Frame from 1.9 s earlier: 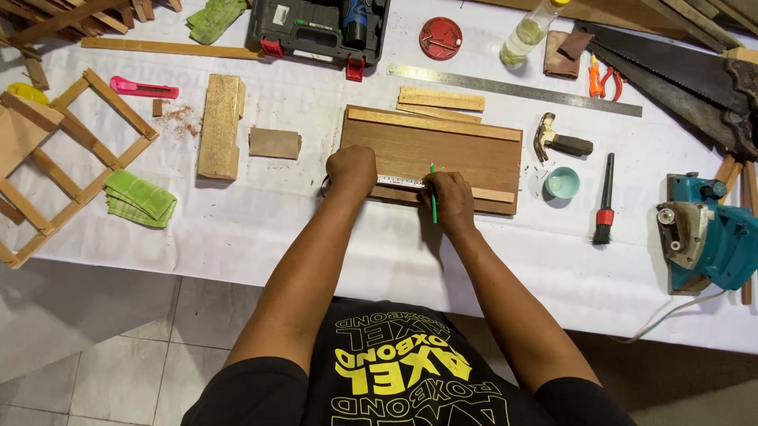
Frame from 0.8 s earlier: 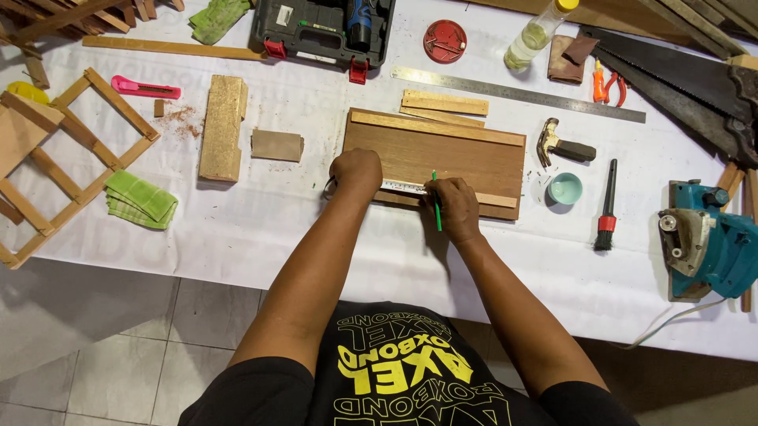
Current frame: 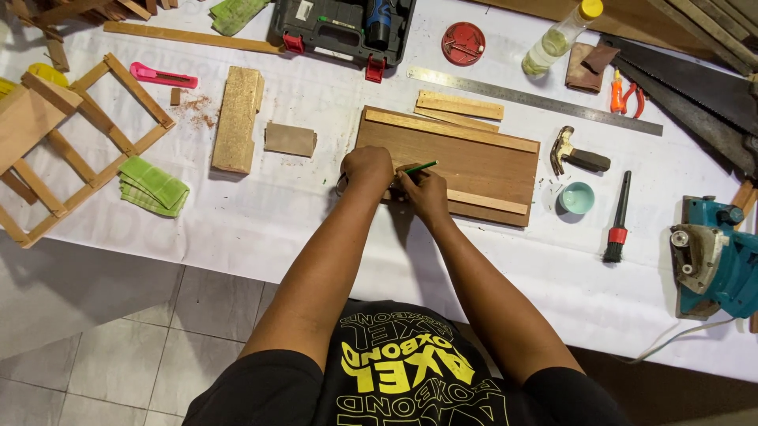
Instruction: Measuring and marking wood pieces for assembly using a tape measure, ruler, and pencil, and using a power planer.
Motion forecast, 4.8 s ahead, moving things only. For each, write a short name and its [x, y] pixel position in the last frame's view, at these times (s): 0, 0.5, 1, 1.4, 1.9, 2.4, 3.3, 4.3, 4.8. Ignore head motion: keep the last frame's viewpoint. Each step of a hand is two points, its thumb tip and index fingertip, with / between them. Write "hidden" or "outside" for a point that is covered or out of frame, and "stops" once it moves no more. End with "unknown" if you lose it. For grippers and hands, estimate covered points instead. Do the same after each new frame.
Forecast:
orange tape measure: [343, 182] [343, 182] [345, 181] [409, 186] [454, 177] [505, 151] [506, 144] [499, 137] [493, 146]
green pencil: [417, 168] [415, 169] [419, 172] [460, 170] [518, 186] [574, 173] [557, 167] [541, 135] [522, 129]
left hand: [378, 173]/[375, 167] [378, 175]/[373, 169] [383, 173]/[377, 166] [395, 181]/[389, 171] [442, 175]/[436, 168] [490, 142]/[485, 137] [483, 136]/[479, 134] stops
right hand: [400, 173]/[399, 172] [398, 174]/[398, 172] [403, 172]/[399, 170] [443, 168]/[441, 163] [501, 180]/[499, 173] [568, 158]/[570, 148] [547, 155]/[549, 144] [528, 129]/[523, 122] [506, 137]/[504, 134]

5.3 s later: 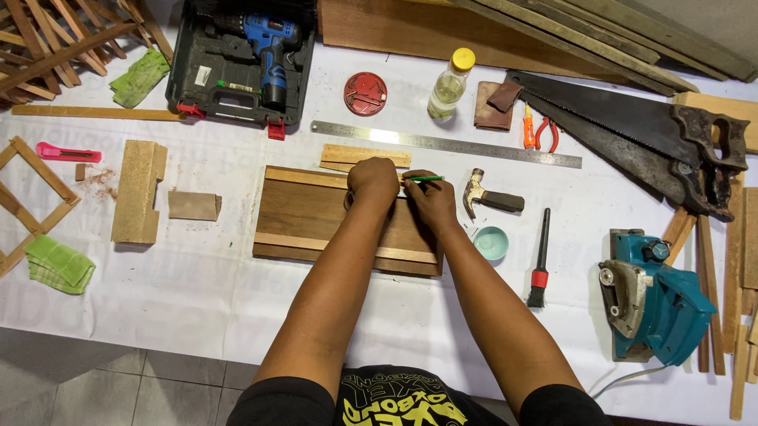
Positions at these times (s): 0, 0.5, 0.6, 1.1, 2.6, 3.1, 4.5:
orange tape measure: [402, 192] [401, 197] [395, 203] [352, 202] [355, 195] [353, 195] [302, 198]
green pencil: [424, 179] [424, 186] [430, 187] [432, 190] [402, 181] [373, 180] [378, 201]
left hand: [382, 180]/[382, 177] [384, 190]/[383, 185] [379, 197]/[374, 190] [337, 196]/[331, 188] [337, 187]/[336, 180] [340, 183]/[337, 180] [284, 195]/[276, 187]
right hand: [407, 181]/[406, 176] [411, 190]/[411, 184] [413, 190]/[413, 184] [412, 203]/[413, 203] [393, 201]/[401, 204] [354, 183]/[355, 183] [364, 197]/[365, 191]

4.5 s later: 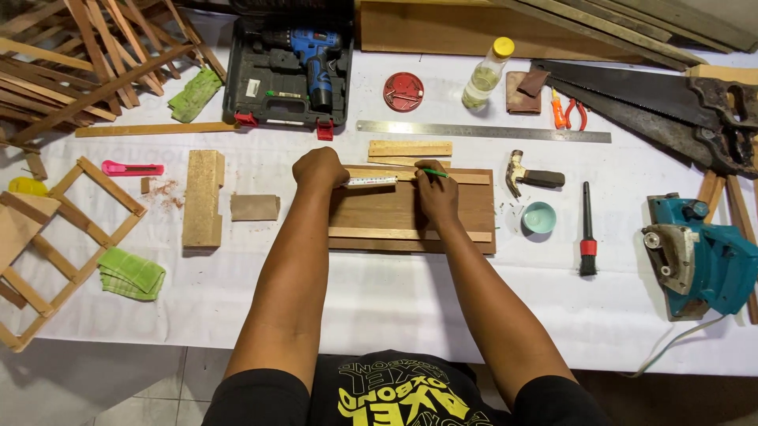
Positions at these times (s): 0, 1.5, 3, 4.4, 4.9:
orange tape measure: [355, 181] [358, 170] [357, 173] [301, 184] [288, 214]
green pencil: [432, 172] [405, 175] [372, 181] [317, 203] [294, 233]
left hand: [340, 179]/[330, 173] [340, 166]/[341, 164] [340, 167]/[342, 164] [301, 178]/[294, 182] [287, 201]/[290, 206]
right hand: [419, 169]/[418, 165] [394, 168]/[398, 163] [362, 166]/[364, 158] [301, 186]/[306, 176] [278, 221]/[281, 203]

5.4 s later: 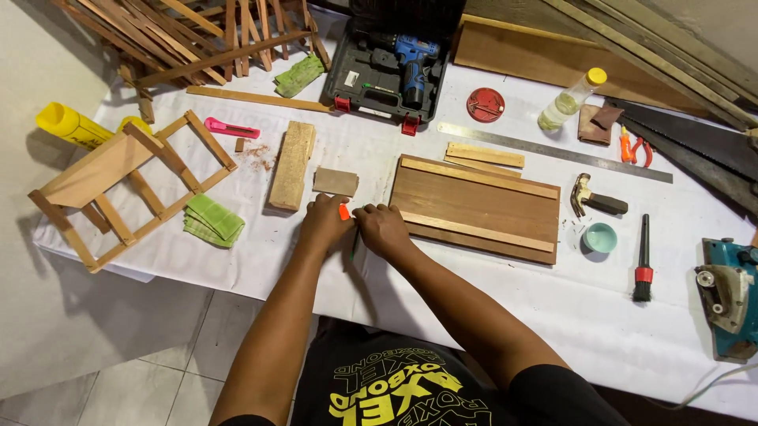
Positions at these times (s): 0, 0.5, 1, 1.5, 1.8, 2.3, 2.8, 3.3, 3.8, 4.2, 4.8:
green pencil: [355, 240] [346, 223] [358, 233] stops
long steel ruler: [554, 153] [554, 153] [554, 153] [554, 153] [554, 153] [557, 153] [558, 162] [596, 152] [517, 161] [517, 204] [526, 230]
left hand: [352, 222]/[345, 199] [338, 228]/[339, 207] [411, 225]/[424, 205] [499, 221]/[502, 208] [549, 194]/[551, 184] [595, 151]/[593, 147] [590, 154]/[587, 147] [606, 144]/[611, 138] [549, 193]/[548, 161] [531, 213]/[528, 183] [526, 226]/[528, 203]
right hand: [360, 221]/[356, 214] [349, 222]/[347, 214] [419, 226]/[415, 217] [506, 224]/[507, 213] [558, 204]/[559, 192] [611, 155]/[614, 145] [603, 160]/[608, 148] [633, 152]/[632, 139] [547, 227]/[548, 214] [513, 250]/[527, 233] [514, 260]/[534, 236]

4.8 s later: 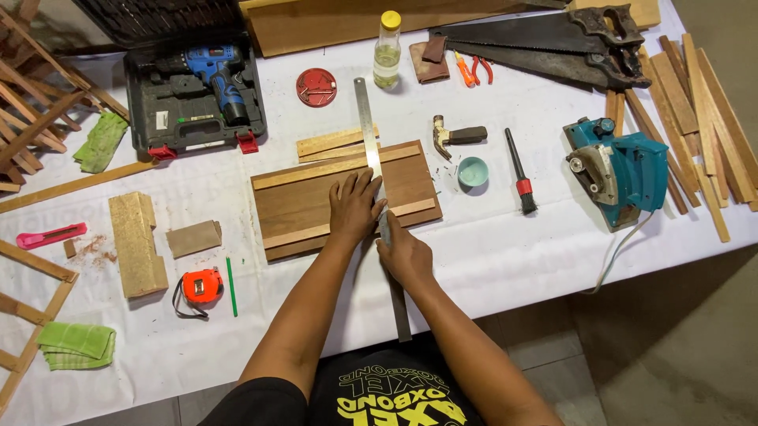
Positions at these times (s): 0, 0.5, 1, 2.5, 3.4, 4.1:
green pencil: [231, 286] [231, 286] hidden [410, 159] [397, 157] [395, 191]
left hand: [384, 202]/[378, 178] [383, 204]/[373, 181] [257, 236]/[250, 225] [375, 184]/[366, 153] [380, 186]/[372, 153] [378, 186]/[368, 173]
right hand: [379, 243]/[390, 211] [378, 247]/[389, 214] [266, 263]/[261, 243] [394, 163]/[403, 157] [383, 156]/[384, 151] [382, 182]/[384, 176]

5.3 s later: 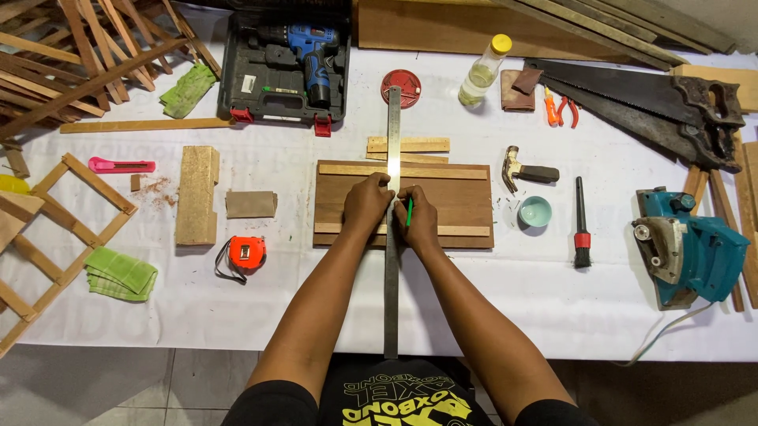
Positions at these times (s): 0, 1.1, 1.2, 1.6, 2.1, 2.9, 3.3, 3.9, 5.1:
green pencil: [410, 212] [424, 178] [425, 175] [424, 174] [426, 190] [377, 213] [362, 213] [356, 218] [353, 223]
long steel ruler: [392, 220] [395, 221] [395, 220] [395, 220] [394, 223] [362, 222] [346, 215] [346, 222] [346, 228]
left hand: [393, 193]/[387, 180] [394, 196]/[394, 170] [395, 195]/[395, 168] [394, 195]/[394, 169] [395, 196]/[394, 170] [361, 192]/[354, 164] [347, 189]/[343, 162] [344, 197]/[340, 171] [346, 199]/[341, 172]
right hand: [396, 202]/[403, 196] [408, 168]/[412, 166] [407, 168]/[410, 167] [408, 170]/[409, 171] [408, 184]/[410, 186] [365, 205]/[370, 197] [349, 204]/[356, 198] [345, 207]/[352, 201] [342, 213]/[351, 207]

